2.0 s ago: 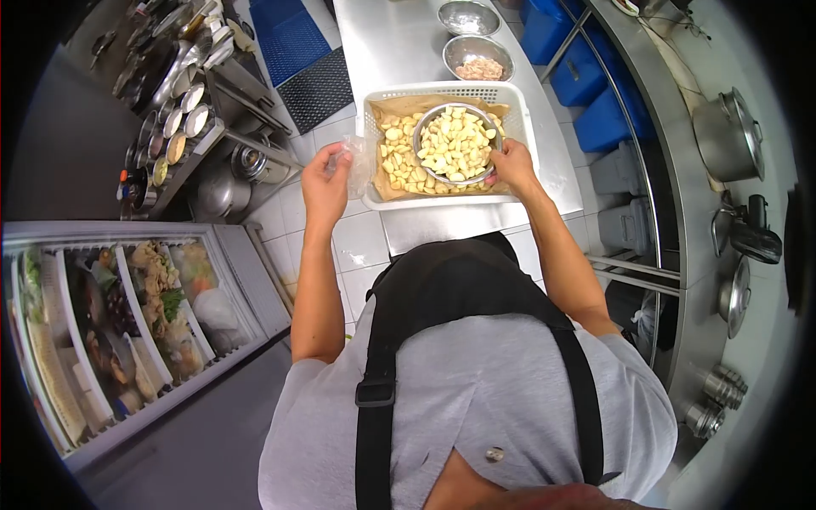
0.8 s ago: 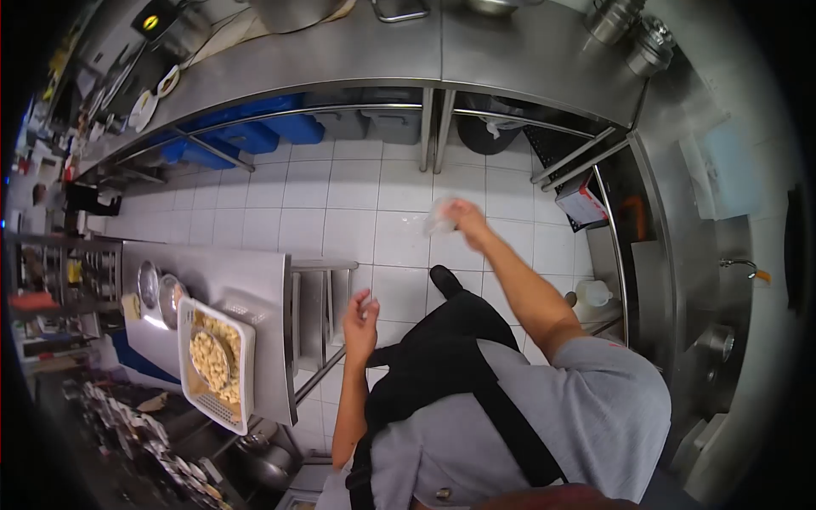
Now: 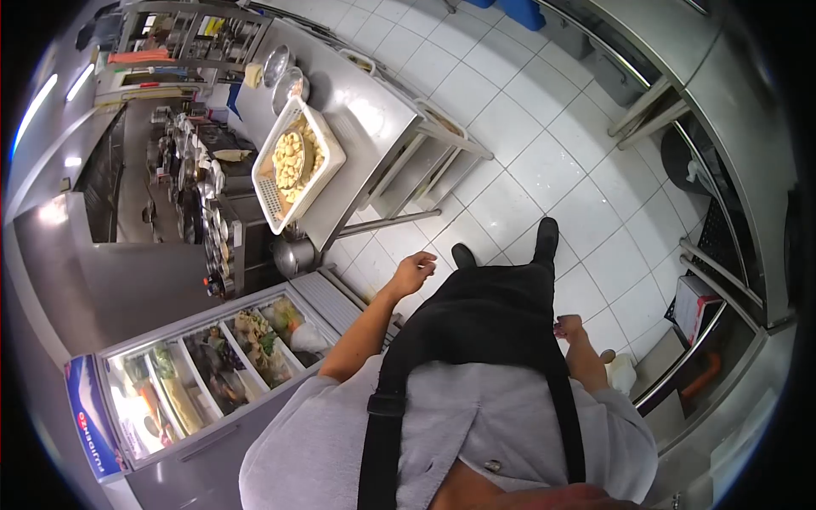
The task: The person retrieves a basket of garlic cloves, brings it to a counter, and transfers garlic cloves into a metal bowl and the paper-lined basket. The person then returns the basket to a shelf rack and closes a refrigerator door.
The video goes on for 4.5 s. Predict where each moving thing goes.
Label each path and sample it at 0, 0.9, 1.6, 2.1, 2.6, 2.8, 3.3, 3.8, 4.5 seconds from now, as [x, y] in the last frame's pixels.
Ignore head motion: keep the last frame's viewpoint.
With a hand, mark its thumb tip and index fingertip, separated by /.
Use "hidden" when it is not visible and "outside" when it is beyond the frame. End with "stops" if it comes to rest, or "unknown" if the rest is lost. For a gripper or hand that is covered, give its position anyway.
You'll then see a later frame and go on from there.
white paper-lined basket of garlic cloves: [297, 163] [296, 165] [293, 167] [264, 178] [229, 182] [236, 170] [285, 158] [322, 154] [344, 130]
metal bowl of garlic cloves: [291, 159] [291, 159] [280, 168] [252, 177] [230, 174] [235, 164] [279, 152] [313, 149] [335, 125]
left hand: [433, 265]/[434, 259] [282, 207]/[281, 208] [267, 205]/[273, 200] [251, 213]/[256, 207] [237, 215]/[237, 212] [242, 198]/[241, 194] [283, 181]/[284, 180] [315, 174]/[316, 172] [335, 143]/[335, 142]
right hand: [557, 317]/[554, 320] [321, 180]/[330, 182] [294, 196]/[304, 189] [258, 199]/[265, 191] [238, 158]/[245, 156] [245, 125]/[249, 112] [253, 125]/[252, 113] [249, 139]/[253, 123] [265, 144]/[265, 129]

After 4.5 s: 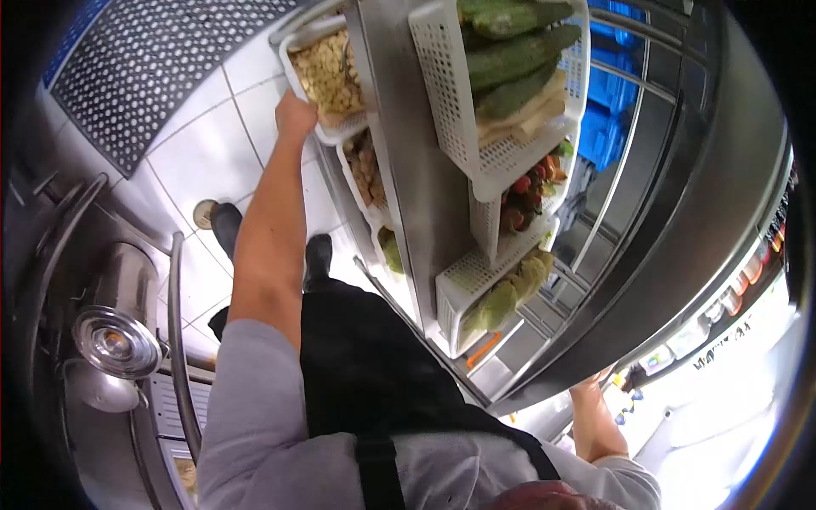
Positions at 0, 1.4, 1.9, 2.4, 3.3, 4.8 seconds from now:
white paper-lined basket of garlic cloves: [331, 76] hidden hidden hidden hidden [333, 113]
left hand: [314, 102]/[298, 90] [346, 354]/[343, 343] [388, 338]/[385, 328] [466, 451]/[472, 455] [428, 413]/[426, 409] [339, 397]/[337, 397]
right hand: [606, 341]/[625, 320] [581, 364]/[613, 323] [589, 352]/[613, 310] [583, 345]/[599, 310] [582, 319]/[591, 325] [590, 334]/[613, 298]

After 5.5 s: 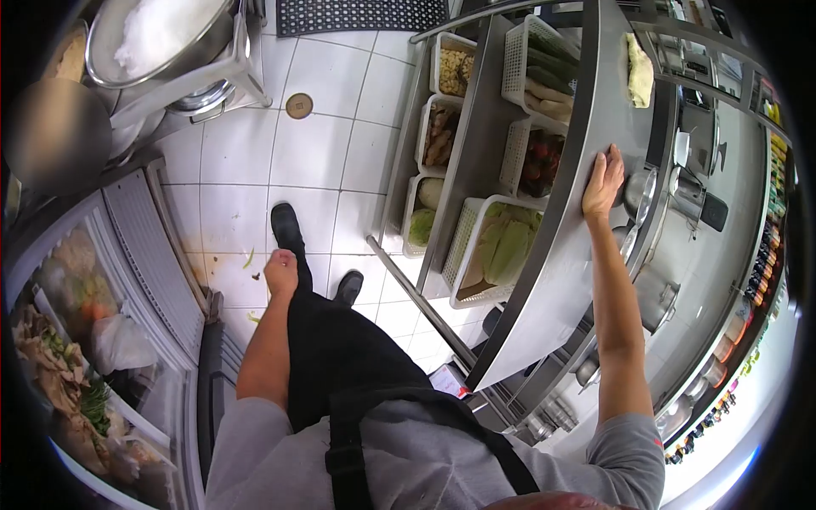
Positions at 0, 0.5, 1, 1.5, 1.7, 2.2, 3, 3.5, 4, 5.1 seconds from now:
left hand: [290, 254]/[288, 254] [305, 279]/[303, 277] [263, 352]/[262, 349] outside unknown
right hand: [602, 157]/[615, 147] [602, 156]/[610, 149] [587, 163]/[604, 153] [549, 281]/[565, 258] [552, 276]/[570, 254] [536, 298]/[546, 269] [530, 318]/[552, 289] [529, 319]/[553, 290] [530, 312]/[552, 285] [535, 316]/[555, 293]

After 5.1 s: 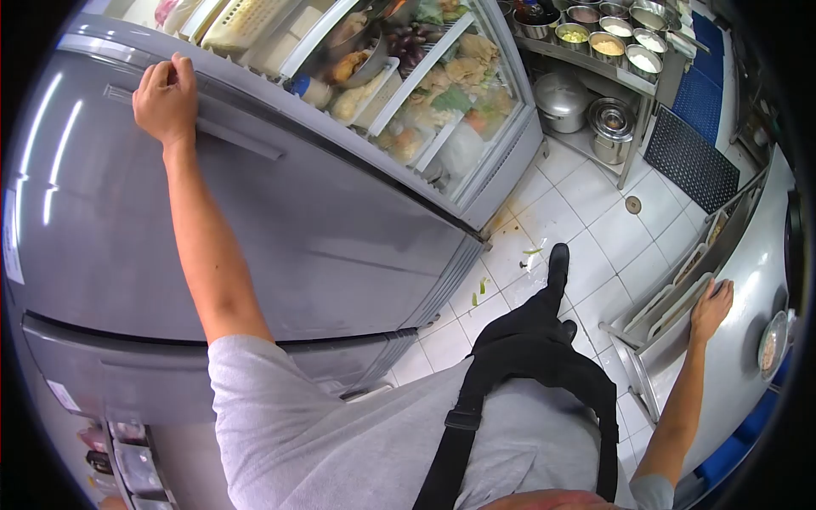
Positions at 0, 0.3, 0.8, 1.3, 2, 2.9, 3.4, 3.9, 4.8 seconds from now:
left hand: [181, 55]/[178, 73] [179, 55]/[176, 75] [179, 55]/[176, 76] [173, 56]/[171, 78] [166, 59]/[164, 82] [169, 57]/[167, 79] [177, 65]/[174, 68] [476, 133]/[472, 135] [642, 155]/[638, 157]
right hand: [715, 281]/[729, 280] [714, 280]/[728, 279] [715, 281]/[729, 281] [716, 284]/[730, 283] [717, 288]/[729, 287] [716, 288]/[730, 287] [715, 286]/[731, 287] [716, 286]/[731, 285] [734, 216]/[736, 224]

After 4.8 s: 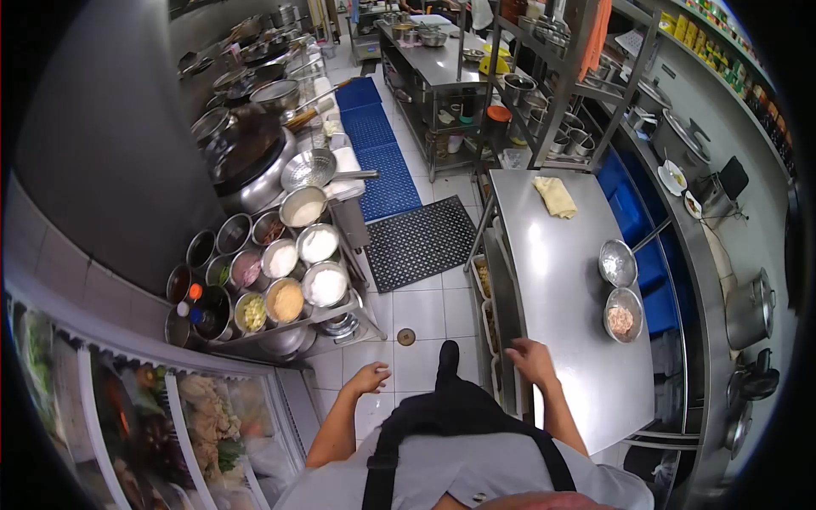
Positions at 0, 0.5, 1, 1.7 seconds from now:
left hand: [390, 373]/[387, 368] [437, 259]/[435, 250] [424, 155]/[426, 150] [391, 97]/[391, 95]
right hand: [510, 351]/[515, 344] [494, 254]/[493, 250] [464, 185]/[465, 186] [464, 128]/[466, 132]

